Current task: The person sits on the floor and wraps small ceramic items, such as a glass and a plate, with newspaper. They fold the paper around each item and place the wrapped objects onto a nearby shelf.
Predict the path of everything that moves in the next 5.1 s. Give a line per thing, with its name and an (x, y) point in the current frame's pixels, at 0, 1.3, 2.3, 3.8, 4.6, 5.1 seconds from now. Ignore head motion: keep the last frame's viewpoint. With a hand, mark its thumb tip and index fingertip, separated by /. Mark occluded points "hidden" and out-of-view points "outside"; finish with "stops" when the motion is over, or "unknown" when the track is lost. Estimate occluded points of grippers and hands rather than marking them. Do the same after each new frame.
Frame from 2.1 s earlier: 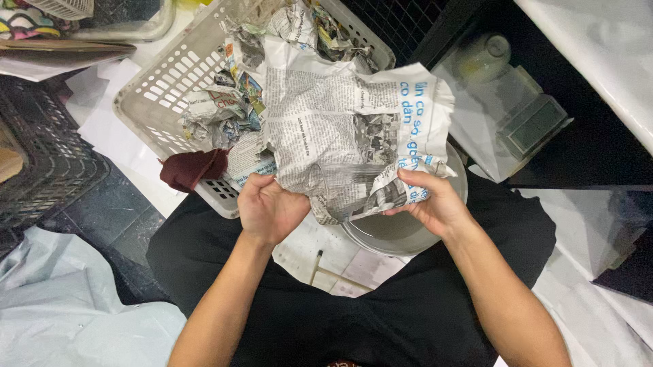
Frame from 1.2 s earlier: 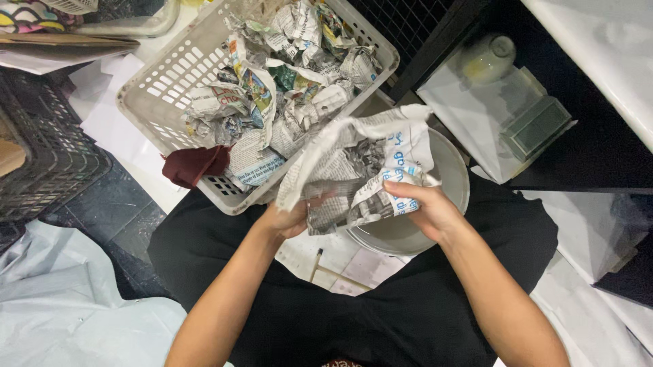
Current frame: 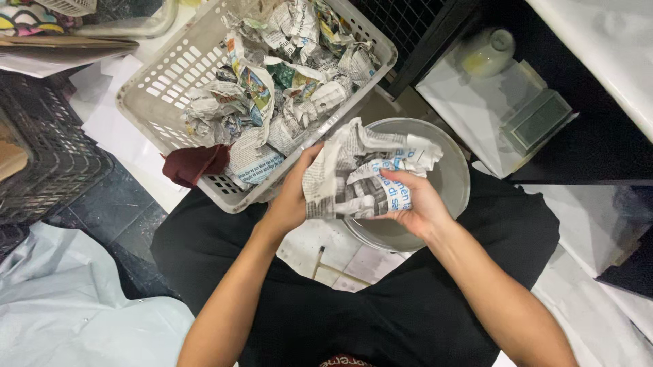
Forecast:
newspaper sheet with blue headline and photo: (365, 173) (357, 182) (374, 163) (318, 194) (95, 120) (177, 41)
newspaper piece with colourful print: (255, 89) (255, 89) (255, 89) (255, 89) (255, 89) (171, 44)
left hand: (340, 190)/(330, 144) (314, 205)/(326, 183) (288, 197)/(341, 155) (335, 219)/(348, 191) (273, 167)/(297, 139) (266, 74)/(276, 76)
right hand: (387, 172)/(372, 169) (400, 185)/(388, 160) (409, 164)/(394, 149) (384, 210)/(372, 181) (340, 180)/(290, 129) (324, 67)/(279, 56)

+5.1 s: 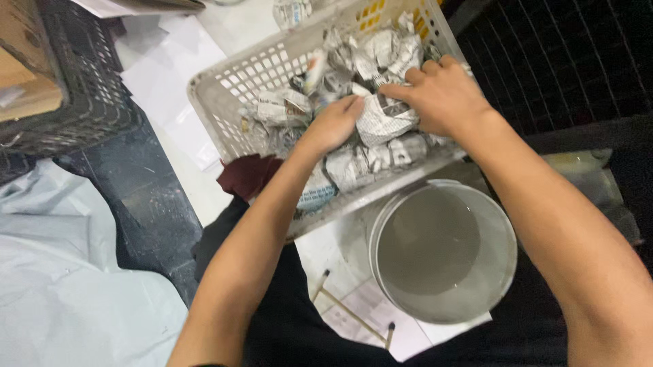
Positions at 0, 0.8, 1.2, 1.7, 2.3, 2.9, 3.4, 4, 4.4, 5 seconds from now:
newspaper sheet with blue headline and photo: (386, 116) (383, 105) (388, 114) (352, 123) (348, 121) (378, 114) stops
crumpled newspaper sheet with dense text: (283, 108) (266, 122) (269, 116) (277, 121) (276, 146) (268, 108) (294, 131) (275, 75) (335, 122) (436, 226)
newspaper piece with colourful print: (316, 71) (314, 83) (311, 92) (314, 91) (293, 50) (268, 76) (284, 73) hidden hidden (317, 102)
left hand: (360, 101)/(363, 101) (327, 124)/(301, 106) (305, 133)/(297, 122) (317, 131)/(307, 129) (292, 91)/(300, 68) (264, 116)/(255, 96) (265, 116)/(275, 97) (262, 67)/(261, 60) (328, 96)/(323, 88) (439, 233)/(440, 221)
right hand: (424, 114)/(382, 89) (419, 122)/(381, 78) (424, 129)/(390, 86) (392, 121)/(353, 97) (362, 138)/(345, 83) (278, 152)/(277, 129) (332, 129)/(314, 116) (318, 127)/(310, 96) (351, 138)/(346, 129) (417, 255)/(425, 232)

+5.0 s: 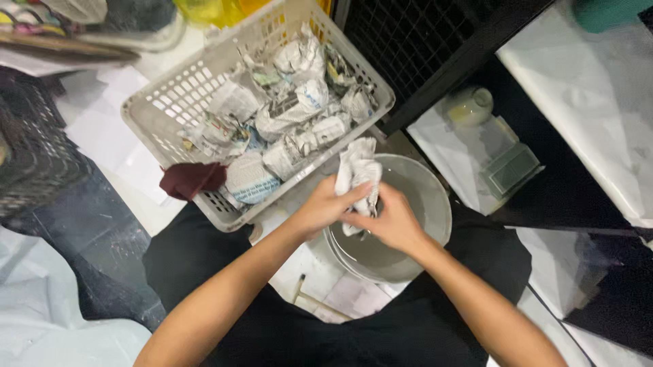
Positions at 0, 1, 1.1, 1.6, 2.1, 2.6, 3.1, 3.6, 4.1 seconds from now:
crumpled newspaper sheet with dense text: (358, 178) (386, 161) (391, 156) (398, 166) (354, 106) (366, 122) (386, 147) (384, 180) (397, 165)
left hand: (367, 187)/(370, 181) (330, 182)/(344, 173) (328, 178)/(340, 168) (335, 187)/(331, 161) (323, 175)/(329, 175) (344, 191)/(357, 170) (322, 164)/(318, 164) (334, 183)/(326, 169) (317, 193)/(329, 153)
right hand: (355, 212)/(358, 192) (429, 162)/(431, 148) (426, 166)/(427, 149) (426, 172)/(425, 159) (406, 172)/(413, 146) (381, 177)/(386, 154) (444, 156)/(434, 149) (426, 167)/(430, 148) (442, 163)/(449, 146)

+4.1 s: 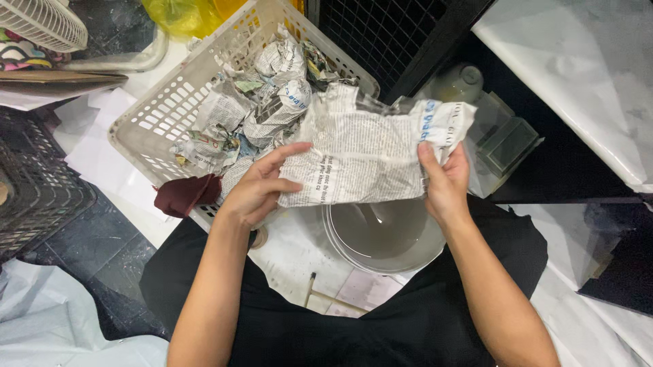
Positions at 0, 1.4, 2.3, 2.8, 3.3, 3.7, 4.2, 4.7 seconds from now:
crumpled newspaper sheet with dense text: (372, 151) (370, 157) (538, 263) (545, 272) (540, 274) (536, 277) (493, 262) (440, 269)
clear drinking glass: hidden outside outside outside outside (616, 164) (489, 258) (426, 266)
left hand: (300, 189)/(308, 148) (327, 201)/(314, 131) (502, 301)/(513, 223) (512, 307)/(526, 228) (486, 306)/(513, 236) (476, 302)/(508, 237) (444, 287)/(451, 207) (382, 250)/(397, 222)
right hand: (422, 146)/(428, 128) (432, 173)/(433, 152) (581, 291)/(607, 279) (627, 219)/outside outside unknown

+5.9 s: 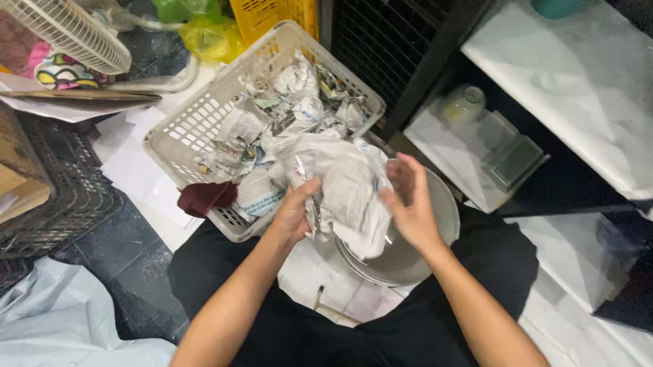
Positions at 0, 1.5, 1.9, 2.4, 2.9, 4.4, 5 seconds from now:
crumpled newspaper sheet with dense text: (342, 189) (373, 150) (362, 153) (363, 159) (353, 162) (358, 156) (359, 164)
clear drinking glass: (311, 199) (357, 182) (354, 176) (353, 183) (356, 186) hidden hidden
left hand: (317, 180)/(326, 168) (342, 201)/(333, 175) (330, 192)/(333, 182) (315, 179)/(325, 190) (336, 194)/(340, 175) (327, 181)/(333, 177) (335, 198)/(337, 199)
right hand: (379, 188)/(398, 151) (380, 178)/(378, 167) (376, 181)/(375, 172) (380, 184)/(378, 171) (372, 187)/(371, 171) (373, 190)/(377, 163) (384, 180)/(385, 165)

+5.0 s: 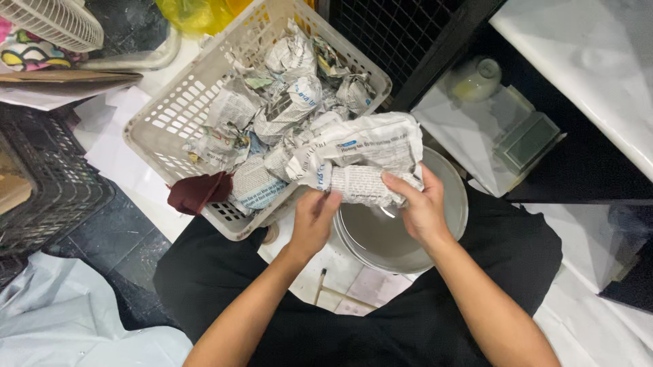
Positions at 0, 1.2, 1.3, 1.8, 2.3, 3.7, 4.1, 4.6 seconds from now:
crumpled newspaper sheet with dense text: (359, 160) (341, 172) (336, 176) (341, 179) (341, 178) (376, 179) (372, 187) (360, 199)
left hand: (334, 197)/(336, 197) (338, 188)/(343, 175) (329, 184)/(339, 174) (332, 182)/(341, 177) (333, 181)/(339, 172) (334, 192)/(336, 180) (335, 198)/(336, 191) (352, 213)/(344, 172)
right hand: (387, 178)/(389, 161) (381, 186)/(376, 163) (377, 226)/(366, 162) (368, 187)/(364, 181) (362, 205)/(360, 178) (392, 171)/(385, 161) (395, 176)/(386, 167) (378, 184)/(368, 182)

